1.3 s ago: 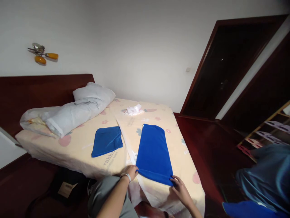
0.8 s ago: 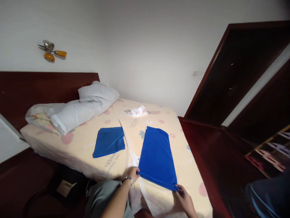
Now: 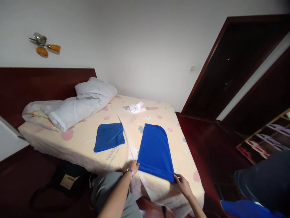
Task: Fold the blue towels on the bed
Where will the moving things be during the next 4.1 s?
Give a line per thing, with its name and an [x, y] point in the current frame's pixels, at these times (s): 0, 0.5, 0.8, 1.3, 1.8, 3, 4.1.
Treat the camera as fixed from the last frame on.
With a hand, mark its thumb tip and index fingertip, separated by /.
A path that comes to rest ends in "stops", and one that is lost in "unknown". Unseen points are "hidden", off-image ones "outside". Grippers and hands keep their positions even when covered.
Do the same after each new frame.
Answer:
left hand: [139, 162]/[137, 164] [138, 165]/[136, 166] [138, 166]/[136, 166] [137, 173]/[142, 168] [138, 164]/[140, 163] [137, 161]/[136, 162] [136, 173]/[141, 167]
right hand: [174, 173]/[173, 175] [172, 174]/[172, 176] [172, 176]/[172, 176] [170, 181]/[168, 174] [172, 172]/[172, 169] [172, 172]/[171, 174] [172, 182]/[169, 174]

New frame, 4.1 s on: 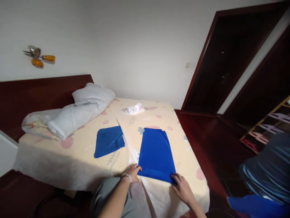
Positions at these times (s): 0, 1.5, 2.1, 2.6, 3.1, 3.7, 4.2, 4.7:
bright blue towel: [156, 154] [157, 156] [157, 153] [156, 151] [156, 159] [155, 154] [156, 153] [157, 160]
left hand: [137, 178]/[142, 171] [140, 168]/[139, 166] [140, 164]/[141, 164] [143, 158]/[142, 164] [139, 166]/[139, 167] [139, 162]/[140, 160] unknown
right hand: [175, 185]/[171, 176] [178, 176]/[179, 176] [177, 170]/[175, 170] [172, 163]/[174, 167] [175, 177]/[177, 178] [175, 169]/[174, 169] [171, 163]/[173, 169] [177, 173]/[178, 173]

